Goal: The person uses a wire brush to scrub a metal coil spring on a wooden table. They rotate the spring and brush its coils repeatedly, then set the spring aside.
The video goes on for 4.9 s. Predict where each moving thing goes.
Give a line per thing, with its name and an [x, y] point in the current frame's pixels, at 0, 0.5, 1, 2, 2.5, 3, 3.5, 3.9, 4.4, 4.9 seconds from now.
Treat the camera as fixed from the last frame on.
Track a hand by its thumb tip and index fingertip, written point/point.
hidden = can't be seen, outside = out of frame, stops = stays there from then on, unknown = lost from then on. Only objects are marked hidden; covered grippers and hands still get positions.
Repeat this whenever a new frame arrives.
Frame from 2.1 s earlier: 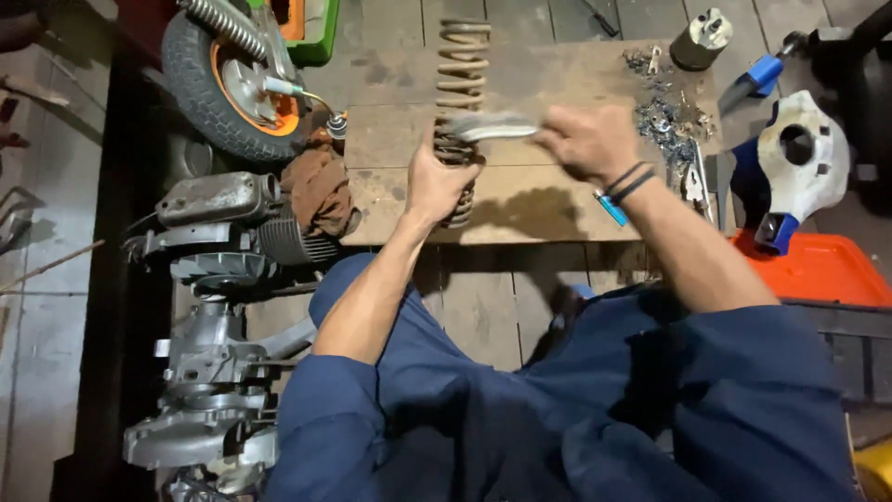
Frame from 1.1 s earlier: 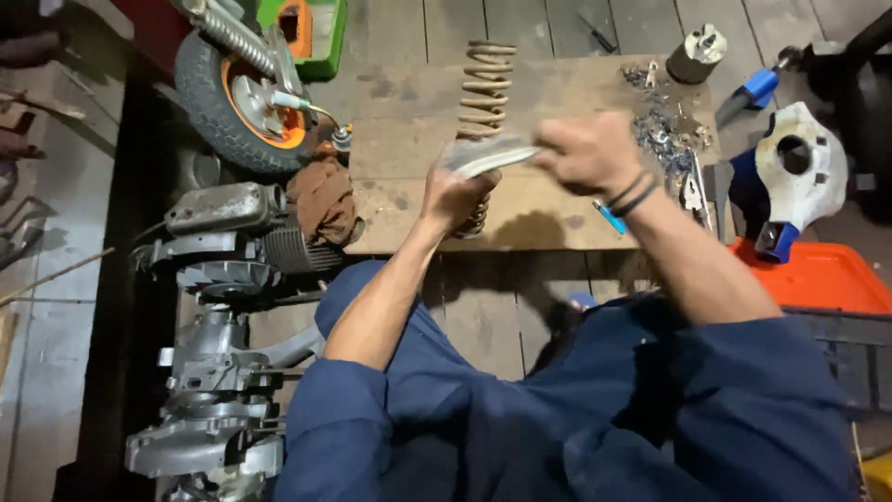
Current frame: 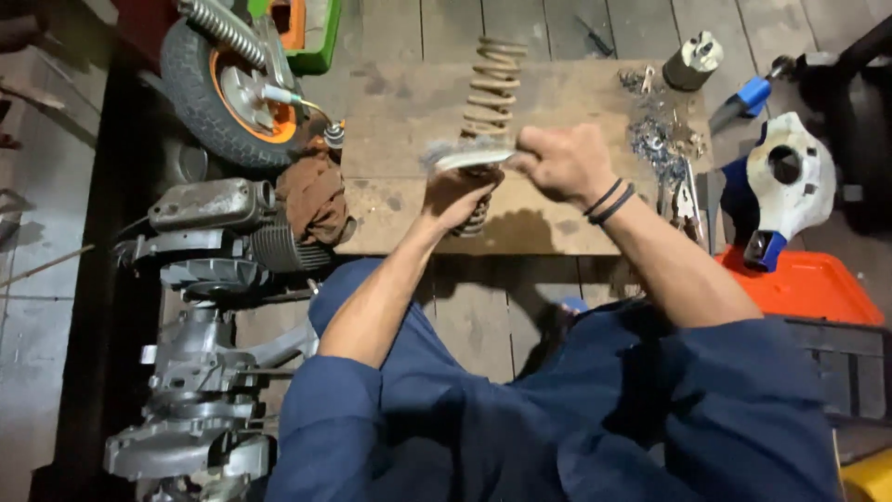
rusty metal coil spring: [486, 137] [483, 137] [493, 146] [482, 142] [473, 136] [458, 132] [456, 131] [461, 136] [461, 140] [473, 146]
wire brush with pale handle: [495, 156] [481, 165] [513, 157] [534, 152] [552, 135] [567, 125] [587, 119] [578, 100] [585, 94] [505, 144]
left hand: [498, 173]/[490, 171] [498, 169]/[482, 146] [509, 171]/[498, 179] [498, 167]/[483, 155] [496, 175]/[483, 154] [488, 173]/[479, 155] [484, 178]/[471, 145] [487, 165]/[460, 141] [485, 168]/[468, 146] [495, 173]/[470, 157]
right hand: [509, 161]/[530, 151] [498, 168]/[526, 160] [529, 161]/[553, 154] [545, 156]/[569, 152] [560, 136]/[583, 132] [577, 129]/[598, 129] [608, 136]/[621, 138] [597, 106]/[612, 121] [606, 96]/[612, 118] [527, 148]/[544, 151]

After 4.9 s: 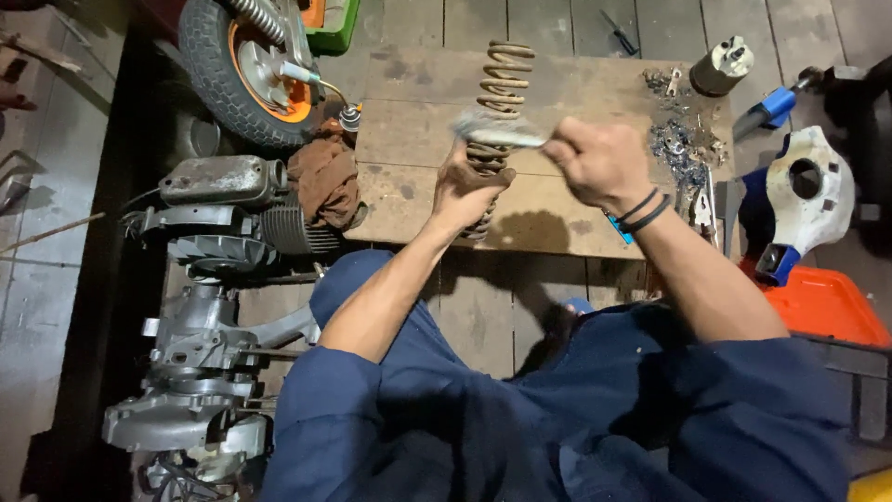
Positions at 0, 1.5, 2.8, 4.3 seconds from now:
wire brush with pale handle: [524, 139] [582, 118] [538, 149] [520, 163]
left hand: [513, 168]/[488, 151] [501, 167]/[485, 138] [525, 177]/[515, 156] [518, 169]/[516, 178]
right hand: [547, 145]/[564, 149] [593, 122]/[612, 124] [550, 155]/[569, 149] [533, 168]/[558, 158]

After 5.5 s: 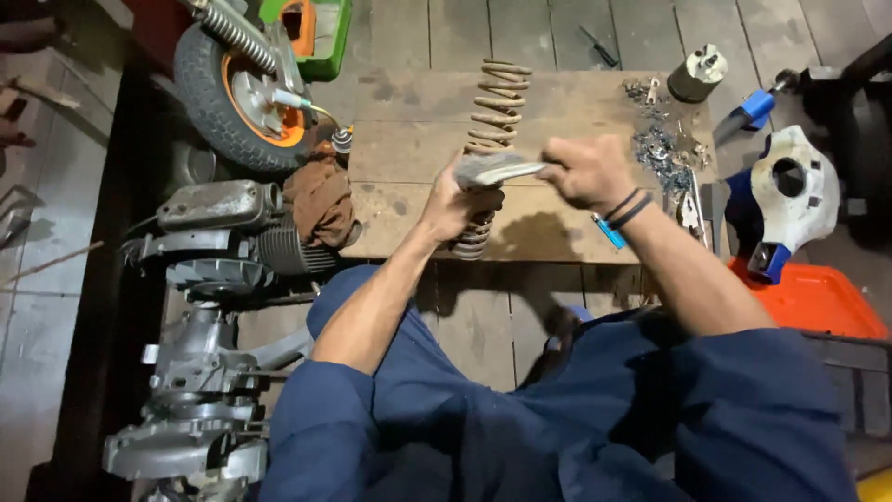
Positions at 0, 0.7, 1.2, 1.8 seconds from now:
rusty metal coil spring: [488, 159] [471, 154] [494, 161] [472, 143]
wire brush with pale handle: [521, 169] [582, 143] [539, 166] [591, 96]
left hand: [509, 200]/[493, 170] [492, 196]/[480, 157] [515, 202]/[502, 167] [495, 179]/[484, 152]
right hand: [538, 174]/[556, 167] [596, 147]/[616, 149] [556, 171]/[571, 168] [596, 136]/[604, 123]

